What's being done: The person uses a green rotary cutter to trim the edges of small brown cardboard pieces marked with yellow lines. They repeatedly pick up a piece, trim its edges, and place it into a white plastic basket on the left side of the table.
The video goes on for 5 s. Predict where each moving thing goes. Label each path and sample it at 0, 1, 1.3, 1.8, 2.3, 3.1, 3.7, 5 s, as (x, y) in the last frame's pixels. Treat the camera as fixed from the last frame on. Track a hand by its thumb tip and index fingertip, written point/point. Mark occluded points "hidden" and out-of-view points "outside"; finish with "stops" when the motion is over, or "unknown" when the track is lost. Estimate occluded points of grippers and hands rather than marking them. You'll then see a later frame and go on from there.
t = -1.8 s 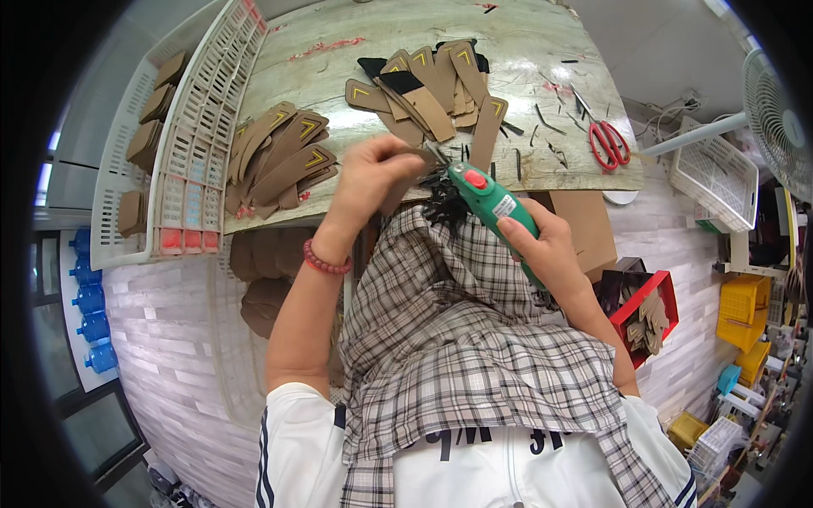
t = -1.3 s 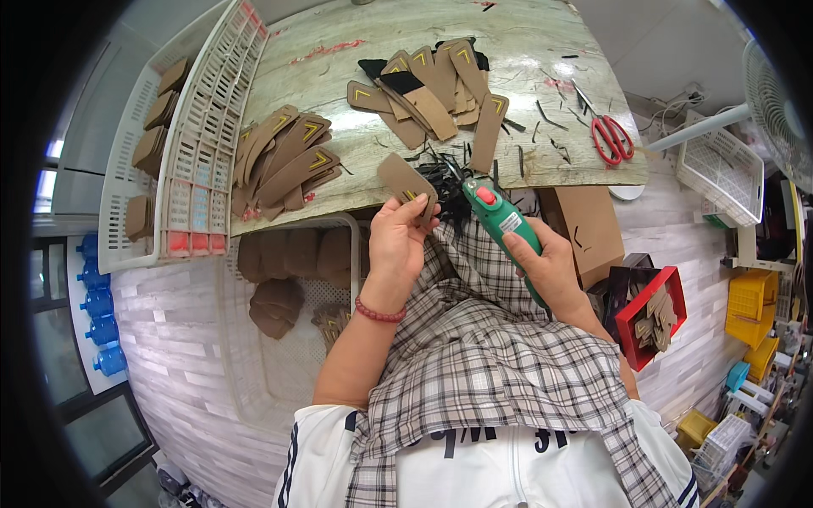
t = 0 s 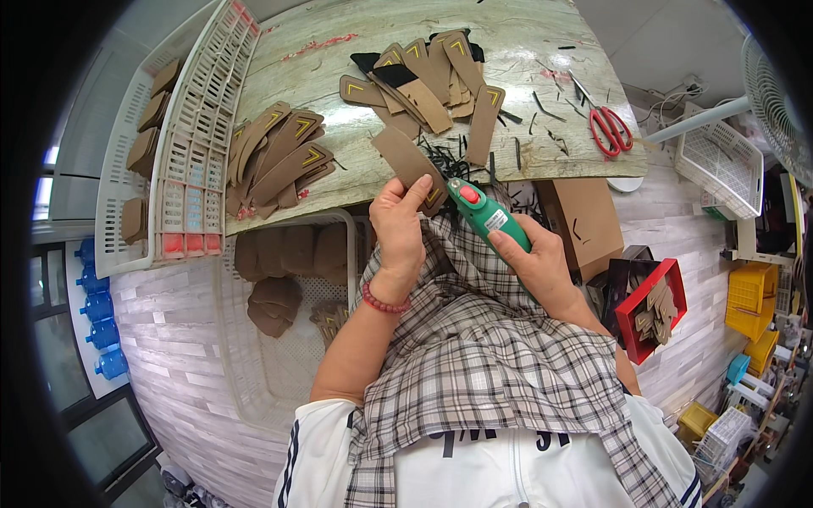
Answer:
green electric cutter: (488, 217) (520, 207) (538, 208) (533, 185) (520, 183) (531, 182) (527, 195) (512, 195)
brown piece with yellow chevron: (409, 165) (243, 119) (243, 119) hidden hidden hidden hidden hidden
brown piece with yellow chevron: (484, 123) (484, 123) (494, 114) (455, 126) (472, 139) (471, 172) (443, 170) (396, 174)
left hand: (423, 176)/(429, 173) (345, 96)/(337, 102) (487, 108)/(475, 95) (446, 98)/(449, 93) (452, 121)/(453, 115) (461, 147)/(467, 142) (445, 146)/(450, 143) (406, 146)/(406, 141)
right hand: (492, 237)/(499, 226) (523, 222)/(523, 217) (542, 220)/(541, 218) (538, 200)/(535, 201) (524, 199)/(522, 199) (535, 201)/(530, 200) (533, 213)/(528, 212) (516, 215)/(516, 207)

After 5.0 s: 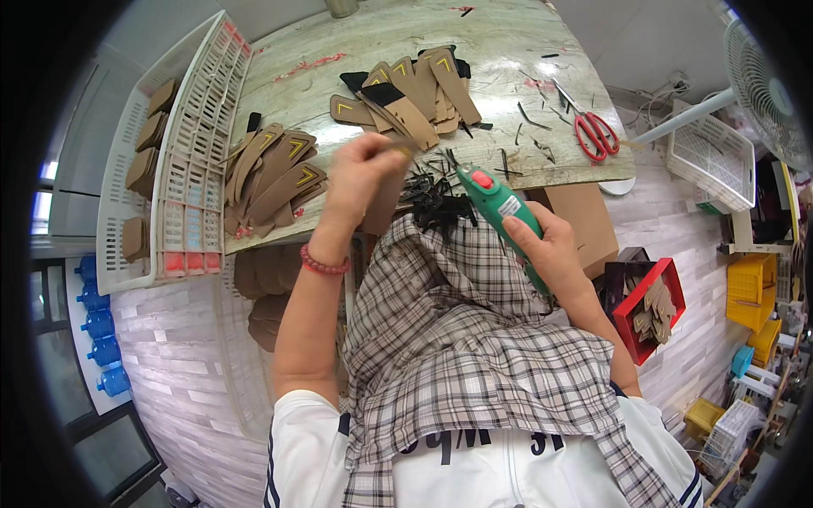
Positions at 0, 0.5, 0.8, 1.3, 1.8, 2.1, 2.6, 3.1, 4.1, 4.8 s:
green electric cutter: (499, 206) (489, 225) (481, 226) (485, 221) (484, 211) (501, 209) (503, 209) (489, 198) (505, 191) (507, 199)
brown piece with yellow chevron: (387, 190) (387, 179) (388, 163) (407, 164) (378, 163) (278, 165) (278, 165) hidden hidden hidden
brown piece with yellow chevron: (408, 116) (408, 116) (408, 116) (408, 116) (408, 116) (408, 116) (403, 116) (407, 143) (475, 184) (441, 200)
left hand: (396, 163)/(396, 158) (399, 195)/(401, 191) (410, 183)/(413, 179) (430, 190)/(434, 186) (394, 184)/(394, 177) (328, 125)/(324, 129) (400, 114)/(375, 99) (385, 133)/(386, 127) (453, 165)/(449, 161) (427, 170)/(431, 164)
right hand: (504, 225)/(504, 217) (492, 241)/(497, 236) (485, 244)/(491, 235) (488, 238)/(493, 229) (489, 228)/(492, 222) (505, 224)/(506, 220) (506, 223)/(507, 220) (494, 217)/(498, 209) (509, 208)/(508, 205) (512, 215)/(509, 215)

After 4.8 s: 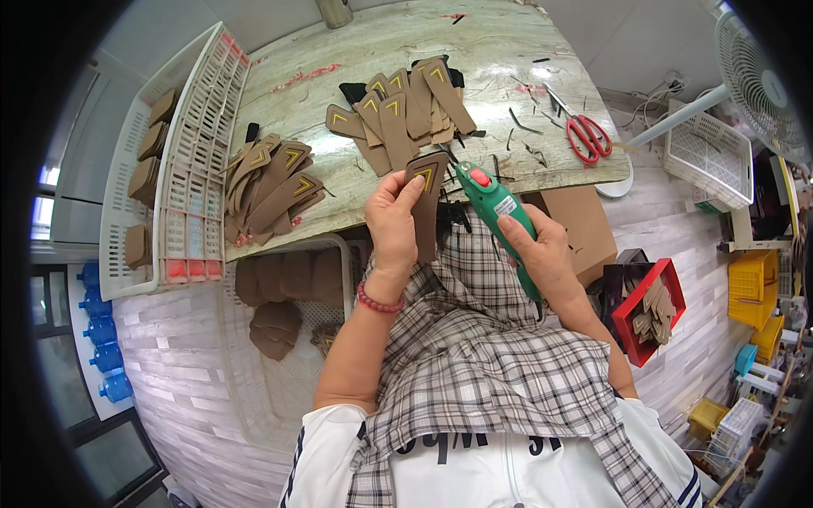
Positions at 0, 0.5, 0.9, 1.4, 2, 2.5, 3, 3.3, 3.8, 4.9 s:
green electric cutter: (497, 204) (492, 216) (489, 225) (483, 227) (491, 223) (488, 236) (483, 235) (480, 234) (473, 229) (489, 202)
brown piece with yellow chevron: (426, 207) (406, 200) (395, 200) (401, 214) (401, 184) (381, 178) (383, 181) (386, 179) (392, 183) hidden
left hand: (418, 178)/(422, 172) (404, 179)/(409, 175) (397, 187)/(399, 185) (412, 204)/(412, 205) (384, 216)/(386, 205) (412, 193)/(412, 185) (415, 196)/(414, 190) (415, 198)/(416, 192) (420, 206)/(423, 201) (388, 121)/(381, 111)
right hand: (501, 219)/(500, 220) (499, 232)/(498, 229) (497, 242)/(496, 234) (490, 243)/(491, 235) (495, 238)/(495, 233) (491, 256)/(496, 243) (487, 256)/(493, 246) (485, 255)/(491, 244) (476, 248)/(482, 236) (491, 217)/(494, 216)

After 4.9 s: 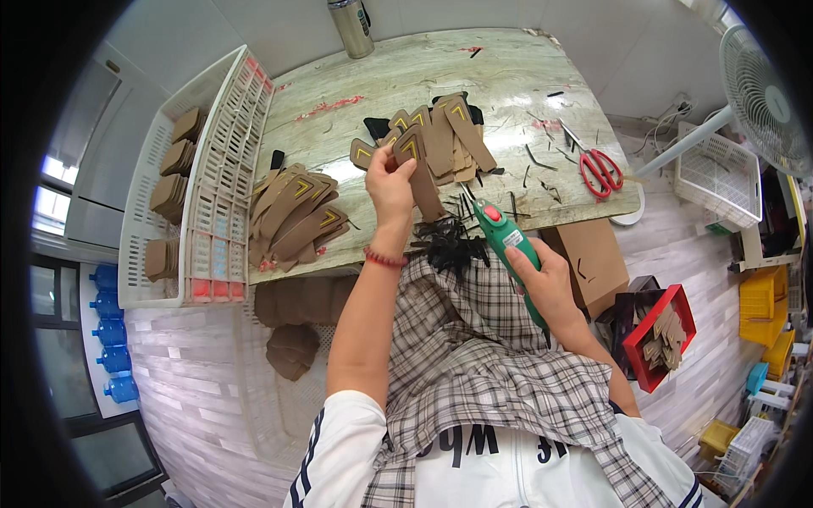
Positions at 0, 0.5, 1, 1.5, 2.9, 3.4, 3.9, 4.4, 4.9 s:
green electric cutter: (507, 239) (495, 236) (503, 233) (507, 240) (498, 263) (506, 258) (496, 269) (497, 268) (486, 261)
brown piece with yellow chevron: (419, 175) (447, 207) (472, 230) (446, 244) (426, 252) (366, 189) (398, 213) (401, 211) (403, 220)
left hand: (411, 157)/(405, 147) (426, 186)/(427, 182) (454, 210)/(458, 205) (438, 213)/(441, 208) (440, 244)/(438, 245) (358, 223)/(357, 215) (425, 229)/(424, 222) (429, 229)/(426, 222) (426, 238)/(426, 230)
right hand: (508, 254)/(511, 252) (499, 254)/(503, 248) (505, 250)/(509, 245) (511, 256)/(512, 252) (503, 282)/(507, 265) (508, 275)/(510, 265) (500, 289)/(507, 279) (500, 287)/(506, 278) (490, 281)/(495, 268)

